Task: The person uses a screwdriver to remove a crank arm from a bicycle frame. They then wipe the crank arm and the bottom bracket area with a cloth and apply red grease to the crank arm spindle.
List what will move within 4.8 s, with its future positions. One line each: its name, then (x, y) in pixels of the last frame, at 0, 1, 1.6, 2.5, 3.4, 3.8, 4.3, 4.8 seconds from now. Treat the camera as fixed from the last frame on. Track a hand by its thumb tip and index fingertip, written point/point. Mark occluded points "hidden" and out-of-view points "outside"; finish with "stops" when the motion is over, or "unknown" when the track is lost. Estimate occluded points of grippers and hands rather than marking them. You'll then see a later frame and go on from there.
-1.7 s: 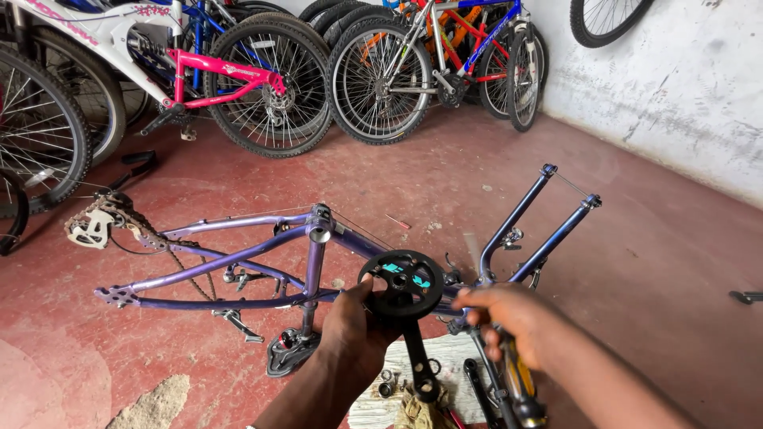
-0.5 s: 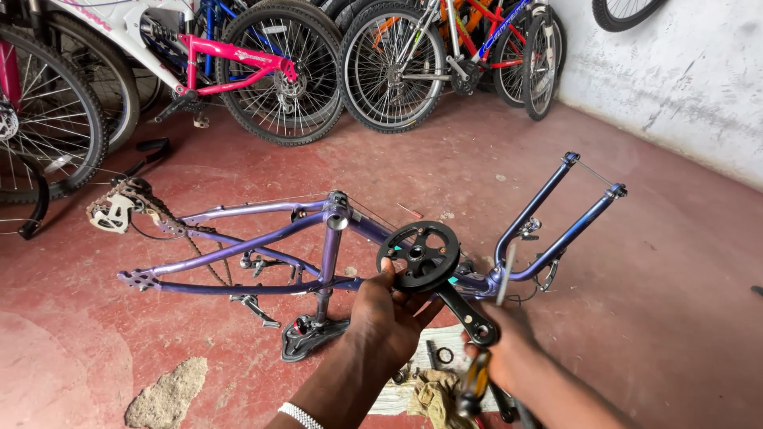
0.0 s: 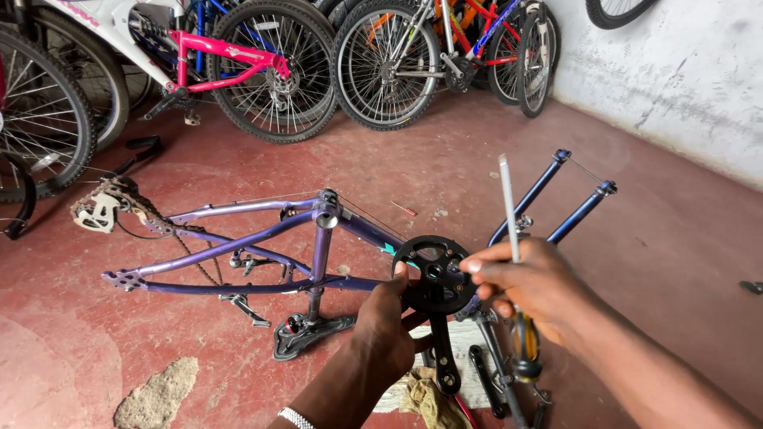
black crank arm with chainring: (434, 282) (452, 293) (440, 291) (414, 275) (418, 271) (420, 270) (416, 272) (417, 278)
screwdriver with black and yellow handle: (520, 292) (490, 305) (514, 294) (497, 243) (511, 206) (512, 219) (509, 220) (503, 214)
left hand: (395, 265)/(426, 287) (425, 273)/(449, 296) (395, 277)/(430, 297) (374, 265)/(407, 274) (385, 270)/(406, 272) (398, 277)/(413, 280) (394, 278)/(410, 279) (397, 284)/(406, 286)
right hand: (479, 273)/(465, 273) (447, 302)/(450, 297) (477, 264)/(473, 261) (493, 252)/(490, 249) (545, 197)/(538, 200) (535, 200)/(532, 208) (534, 201)/(530, 209) (516, 195)/(524, 196)

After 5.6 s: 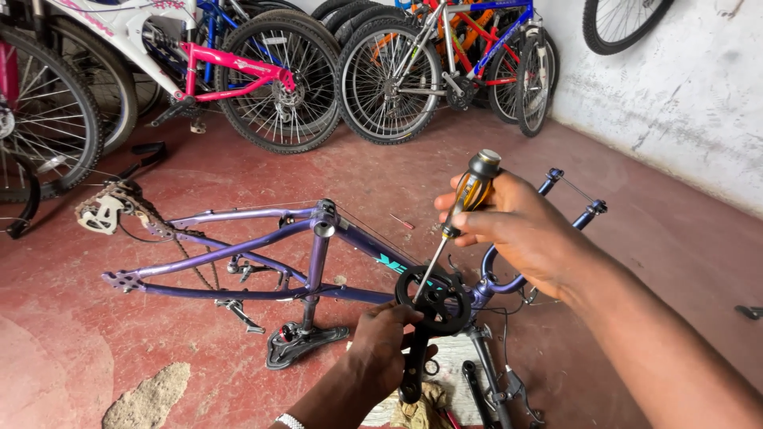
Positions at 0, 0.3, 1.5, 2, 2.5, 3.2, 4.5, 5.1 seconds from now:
black crank arm with chainring: (432, 305) (438, 304) (427, 301) (406, 284) (391, 279) (397, 291) (386, 305) (394, 312)
screwdriver with black and yellow handle: (454, 224) (444, 222) (455, 227) (452, 221) (453, 232) (449, 234) (434, 254) (445, 247)
left hand: (415, 315)/(419, 310) (419, 316)/(423, 308) (407, 312)/(408, 303) (389, 293)/(394, 282) (377, 291)/(383, 280) (383, 303)/(386, 289) (379, 314)/(376, 313) (372, 282)/(397, 289)
right hand: (459, 219)/(452, 185) (433, 213)/(455, 179) (439, 198)/(488, 190) (475, 190)/(488, 182) (498, 212)/(495, 187) (470, 204)/(500, 214) (433, 220)/(436, 228) (444, 238)/(443, 222)

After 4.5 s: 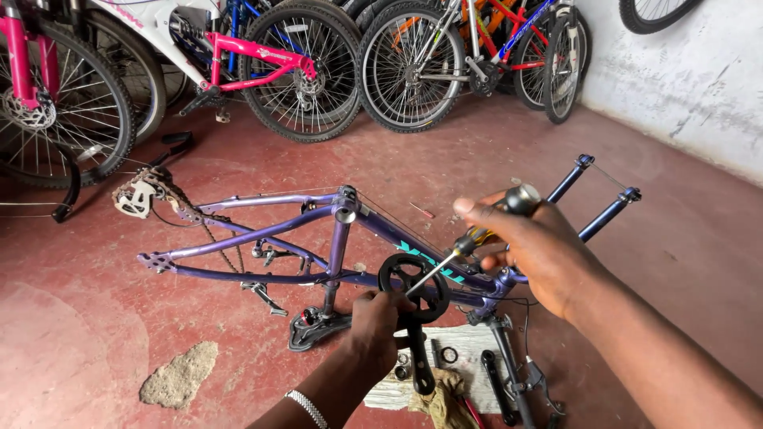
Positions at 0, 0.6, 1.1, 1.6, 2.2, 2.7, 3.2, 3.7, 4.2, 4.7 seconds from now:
black crank arm with chainring: (414, 294) (423, 302) (426, 292) (436, 297) (437, 299) (440, 307) (442, 308) (428, 306) (418, 305) (414, 303)
screwdriver with black and yellow handle: (467, 243) (479, 237) (513, 205) (508, 203) (498, 211) (489, 212) (491, 208) (481, 219) (477, 224) (488, 235)
left hand: (407, 304)/(403, 302) (400, 270)/(426, 279) (401, 284)/(403, 271) (413, 289)/(422, 270) (413, 292)/(423, 272) (418, 297)/(426, 290) (421, 297)/(428, 293) (410, 298)/(414, 288) (404, 297)/(405, 288) (400, 298)/(401, 289)
right hand: (467, 208)/(469, 217) (478, 227)/(476, 211) (522, 187)/(526, 177) (513, 189)/(514, 177) (501, 200)/(501, 188) (491, 200)/(506, 196) (500, 188)/(529, 136) (487, 181)/(535, 176) (487, 185)/(515, 186) (499, 199)/(536, 214)

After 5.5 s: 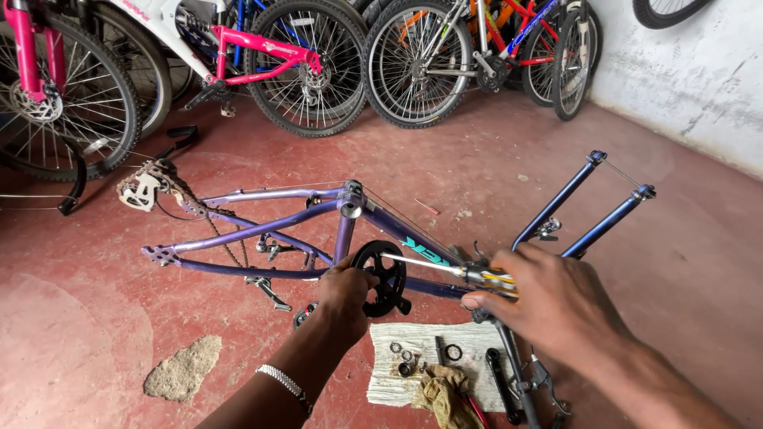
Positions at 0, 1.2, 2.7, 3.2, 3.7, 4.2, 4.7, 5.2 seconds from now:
black crank arm with chainring: (379, 280) (378, 262) (378, 270) (377, 266) (376, 261) (375, 267) (372, 264) (373, 260)
screwdriver with black and yellow handle: (473, 275) (469, 318) (476, 300) (475, 300) (465, 292) (460, 313) (457, 292) (445, 287)
left hand: (370, 281)/(368, 253) (361, 271)/(373, 236) (360, 257)/(375, 246) (358, 275)/(367, 237) (359, 269)/(377, 238) (357, 260)/(375, 255) (353, 234)/(363, 236) (356, 227)/(367, 233)
right hand: (472, 302)/(502, 279) (452, 286)/(434, 315) (475, 306)/(463, 305) (474, 311)/(462, 303) (475, 308)/(465, 290) (454, 317)/(449, 302) (460, 302)/(432, 278) (453, 300)/(429, 285)

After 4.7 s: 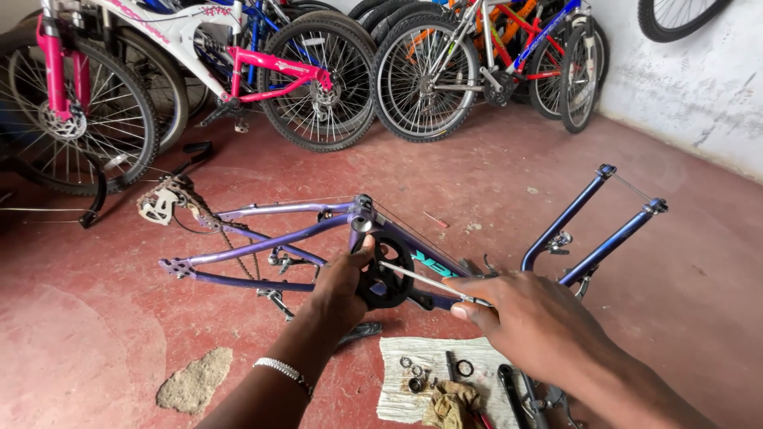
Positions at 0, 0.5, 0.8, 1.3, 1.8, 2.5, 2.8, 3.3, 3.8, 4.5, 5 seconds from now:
black crank arm with chainring: (385, 272) (386, 268) (382, 270) (381, 265) (391, 251) (386, 250) (386, 251) (383, 251) (384, 253) (392, 270) (401, 275)
screwdriver with black and yellow handle: (470, 299) (457, 294) (437, 281) (441, 285) (463, 294) (483, 297) (481, 299) (479, 300) (478, 301) (461, 306) (457, 319)
left hand: (366, 242)/(376, 244) (369, 236)/(380, 242) (364, 240)/(374, 247) (372, 234)/(387, 240) (394, 222)/(396, 215) (382, 221)/(384, 211) (381, 220)/(384, 211) (373, 222)/(375, 217) (381, 221)/(382, 213) (381, 238)/(392, 240) (391, 241)/(402, 250)
right hand: (473, 309)/(445, 285) (465, 306)/(442, 292) (477, 288)/(436, 274) (462, 302)/(445, 290) (459, 302)/(445, 286) (473, 308)/(461, 291) (473, 309)/(454, 292) (470, 308)/(461, 295) (467, 308)/(454, 291) (490, 320)/(453, 296) (486, 339)/(465, 318)

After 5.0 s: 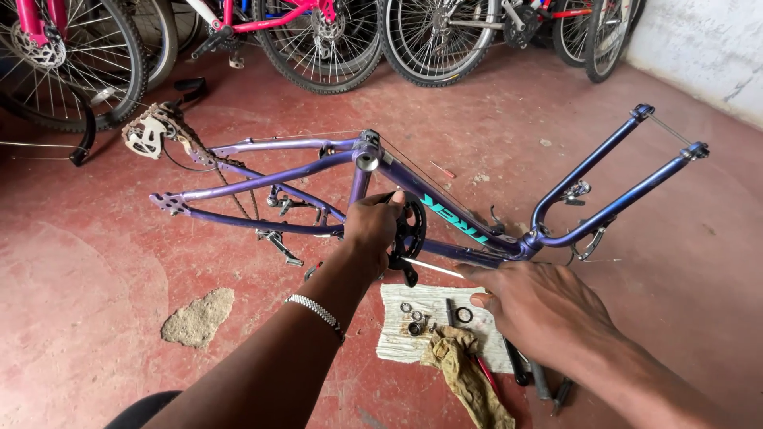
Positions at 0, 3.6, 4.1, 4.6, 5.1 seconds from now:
black crank arm with chainring: (407, 231) (456, 325) (469, 338) (492, 325) hidden
screwdriver with black and yellow handle: (467, 278) hidden (495, 371) hidden hidden
dirty tan rag: (461, 369) (461, 369) (501, 324) (669, 289) (576, 251)
left hand: (397, 194)/(408, 204) (456, 343)/(442, 330) (474, 375)/(468, 372) (479, 294)/(497, 303) (508, 260)/(531, 274)
right hand: (499, 299)/(476, 277) (493, 362)/(511, 352) (504, 352)/(505, 358) (538, 275)/(533, 288) (482, 234)/(496, 218)

